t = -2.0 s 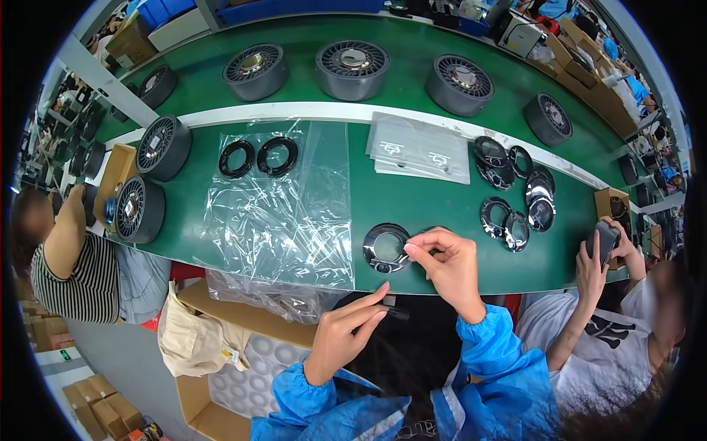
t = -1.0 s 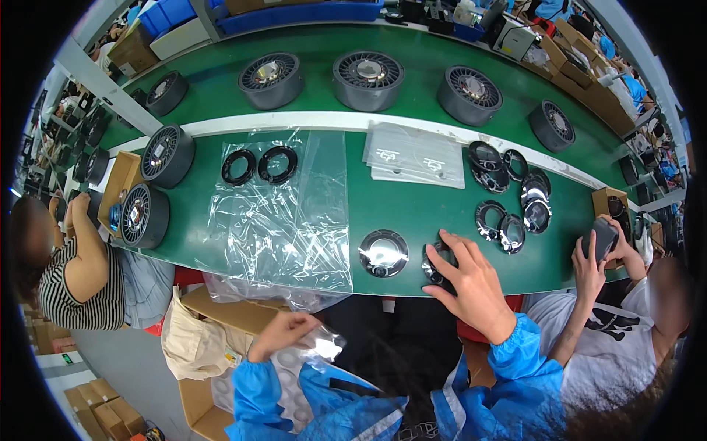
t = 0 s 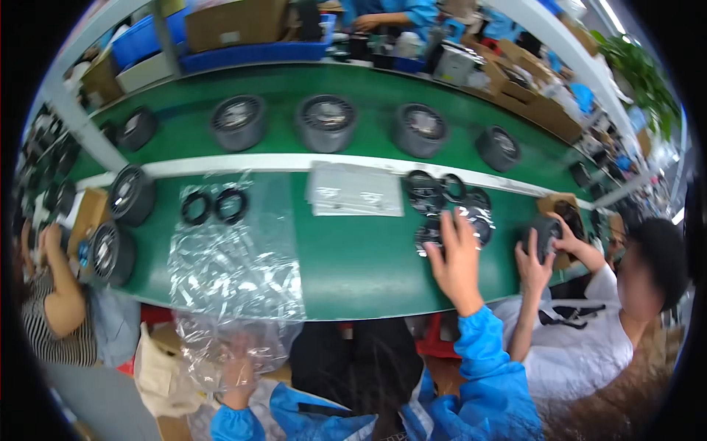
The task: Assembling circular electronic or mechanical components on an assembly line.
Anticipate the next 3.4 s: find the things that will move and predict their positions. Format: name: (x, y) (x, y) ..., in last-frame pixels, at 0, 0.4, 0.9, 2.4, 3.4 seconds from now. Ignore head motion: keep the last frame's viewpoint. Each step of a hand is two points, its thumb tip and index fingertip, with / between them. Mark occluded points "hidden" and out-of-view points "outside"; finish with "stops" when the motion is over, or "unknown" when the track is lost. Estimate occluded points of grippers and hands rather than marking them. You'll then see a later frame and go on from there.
glossy black plastic ring: (231, 205) (231, 205) (251, 170) (333, 276) (333, 276)
glossy black plastic ring: (197, 207) (197, 207) (197, 207) (197, 207) (386, 277)
left hand: (261, 363)/(257, 351) (277, 312)/(275, 293) (265, 258)/(257, 243) (252, 256)/(238, 236) (167, 261)/(167, 246)
right hand: (431, 245)/(443, 215) (245, 232)/(239, 200) (249, 166)/(257, 162) (217, 233)/(210, 200) (378, 254)/(379, 249)

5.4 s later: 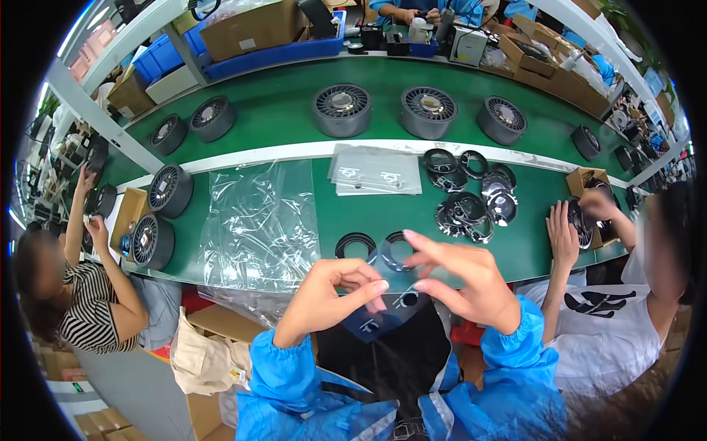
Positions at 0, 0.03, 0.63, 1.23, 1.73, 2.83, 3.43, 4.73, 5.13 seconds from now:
clear protective film backing sheet: (384, 295) (383, 298) (387, 326) (375, 328) (379, 317) (385, 326) (367, 331) (360, 318) (362, 318)
left hand: (377, 289)/(378, 273) (378, 294)/(380, 280) (376, 310)/(385, 309) (356, 287)/(365, 294) (375, 312)/(370, 305) (366, 317)/(368, 312) (351, 319)/(355, 315) stops
right hand: (414, 284)/(404, 259) (412, 286)/(404, 261) (398, 317)/(388, 303) (429, 275)/(431, 272) (419, 253)/(419, 250) (413, 310)/(415, 289) (365, 331)/(361, 312) (378, 252)/(379, 249) (378, 251)/(379, 248)

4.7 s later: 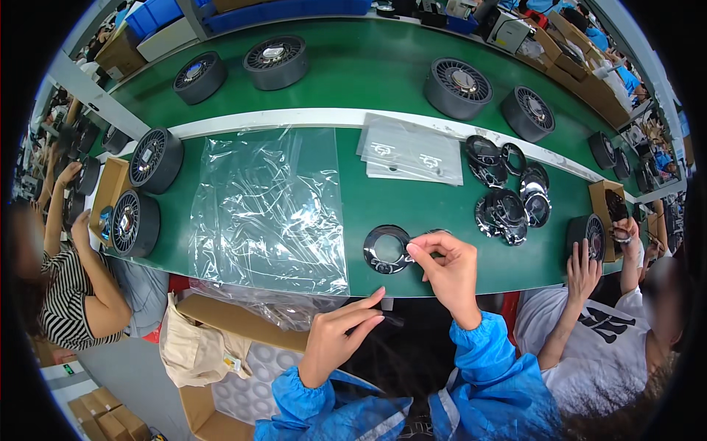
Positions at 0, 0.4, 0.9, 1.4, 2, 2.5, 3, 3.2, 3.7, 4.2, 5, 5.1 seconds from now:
glossy black plastic ring: (388, 249) (388, 249) (388, 249) (380, 253) (500, 184) (511, 186) hidden hidden hidden hidden hidden hidden
glossy black plastic ring: (439, 248) (439, 248) (437, 249) (385, 248) (502, 180) (512, 182) hidden hidden hidden hidden hidden hidden
large clear plastic bag: (268, 218) (268, 218) (268, 218) (268, 218) (268, 218) (264, 240) (304, 337) (414, 327) (477, 290) hidden hidden hidden
clear protective film backing sheet: (387, 322) (390, 321) (352, 359) hidden hidden hidden hidden hidden hidden hidden hidden hidden
left hand: (378, 319)/(376, 311) (378, 319)/(377, 310) (347, 347)/(350, 345) (270, 295)/(270, 291) (261, 274)/(258, 266) (224, 346)/(246, 302) (277, 330)/(283, 305) (378, 328)/(392, 309) (320, 324)/(331, 320) (233, 352)/(237, 349) (304, 346)/(290, 357) (305, 343)/(294, 352)
right hand: (410, 246)/(411, 242) (409, 244)/(410, 240) (438, 266)/(439, 240) (376, 274)/(384, 228) (483, 201)/(500, 164) (295, 232)/(309, 183) (344, 397)/(338, 376) (423, 344)/(432, 318) (489, 280)/(500, 270) (596, 269)/(592, 254) (501, 259)/(507, 245) (488, 262)/(495, 249)

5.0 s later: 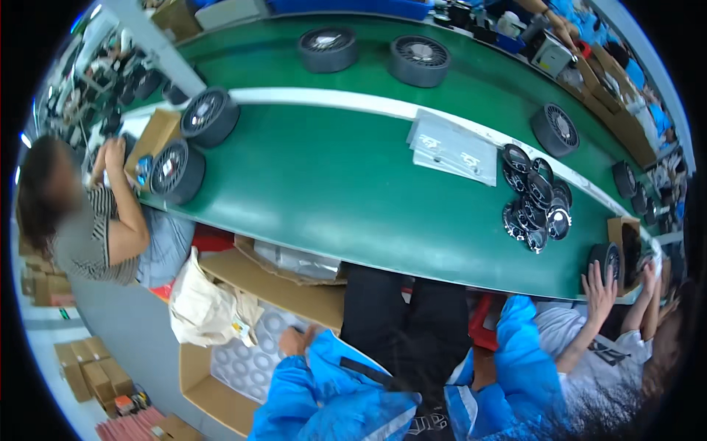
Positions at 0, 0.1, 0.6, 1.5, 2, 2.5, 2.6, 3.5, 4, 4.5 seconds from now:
large clear plastic bag: hidden hidden (487, 269) hidden hidden hidden hidden hidden hidden (486, 285)
white foam sheet: (254, 355) (254, 355) (256, 354) (245, 342) (271, 332) (303, 274) (318, 266) (306, 259) (299, 255) (299, 255)
left hand: (312, 326)/(296, 335) (315, 323)/(301, 331) (313, 323)/(308, 328) (257, 351)/(263, 355) (296, 341)/(278, 323) (322, 242)/(312, 222) (348, 227)/(336, 210) (343, 260)/(343, 250) (284, 341)/(280, 341) (322, 336)/(312, 321)
right hand: (517, 274)/(525, 262) (504, 275)/(513, 263) (478, 278)/(490, 263) (396, 340)/(390, 319) (320, 327)/(308, 300) (339, 257)/(340, 242) (348, 268)/(350, 248) (423, 322)/(431, 310) (438, 293)/(443, 283) (420, 298)/(420, 292)

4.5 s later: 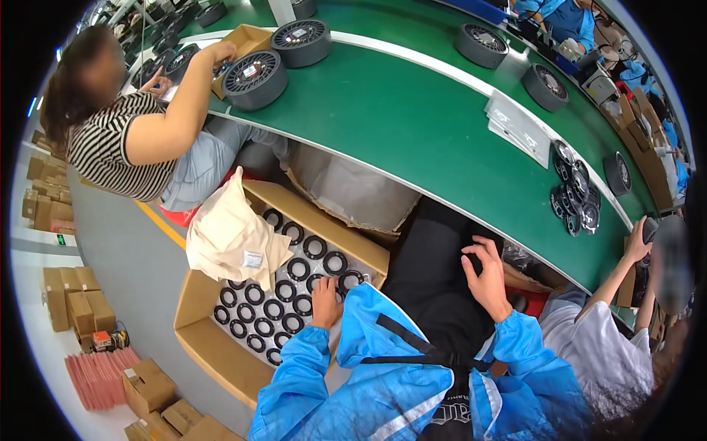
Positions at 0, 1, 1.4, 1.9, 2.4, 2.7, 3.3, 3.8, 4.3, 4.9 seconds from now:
clear bag of black rings: (285, 292) (285, 286) (296, 279) (291, 272) (356, 261) (398, 184) (393, 129) (394, 116) stops
left hand: (342, 295)/(337, 277) (281, 250)/(262, 223) (308, 310)/(281, 265) (286, 285)/(271, 279) (314, 294)/(292, 268) (342, 101)/(304, 81) (384, 59)/(367, 43) (376, 73)/(367, 60) (360, 209)/(371, 211) (361, 213)/(371, 208)
right hand: (466, 259)/(467, 253) (304, 318)/(301, 309) (272, 317)/(273, 295) (331, 291)/(311, 266) (398, 229)/(393, 160) (457, 171)/(444, 105) (443, 87)/(451, 75) (412, 119)/(420, 81) (423, 151)/(427, 116) (397, 212)/(404, 203)

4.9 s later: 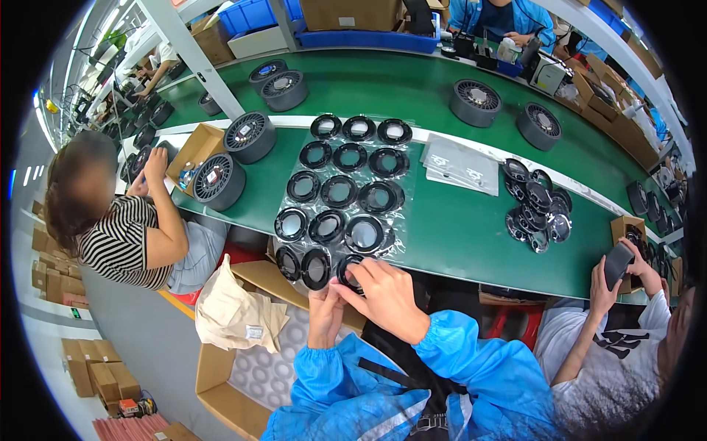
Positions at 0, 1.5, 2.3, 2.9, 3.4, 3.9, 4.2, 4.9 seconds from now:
glossy black plastic ring: (353, 272) (438, 225) stops
glossy black plastic ring: (316, 268) (312, 268) (474, 230) (481, 233) stops
clear protective film backing sheet: hidden (461, 166) (461, 166) (451, 165) (473, 206) (456, 280) (448, 304) (438, 302)
left hand: (329, 283)/(338, 276) (298, 281)/(308, 273) (340, 214)/(333, 190) (464, 261)/(474, 223) (464, 225)/(459, 192) (455, 290)/(463, 270) (448, 296)/(454, 291) (441, 268)/(444, 282)
right hand: (350, 281)/(356, 272) (306, 267)/(314, 252) (463, 246)/(483, 215) (476, 180)/(479, 162) (497, 219)/(497, 191) (478, 269)/(475, 254) (467, 295)/(466, 278) (462, 292)/(460, 274)

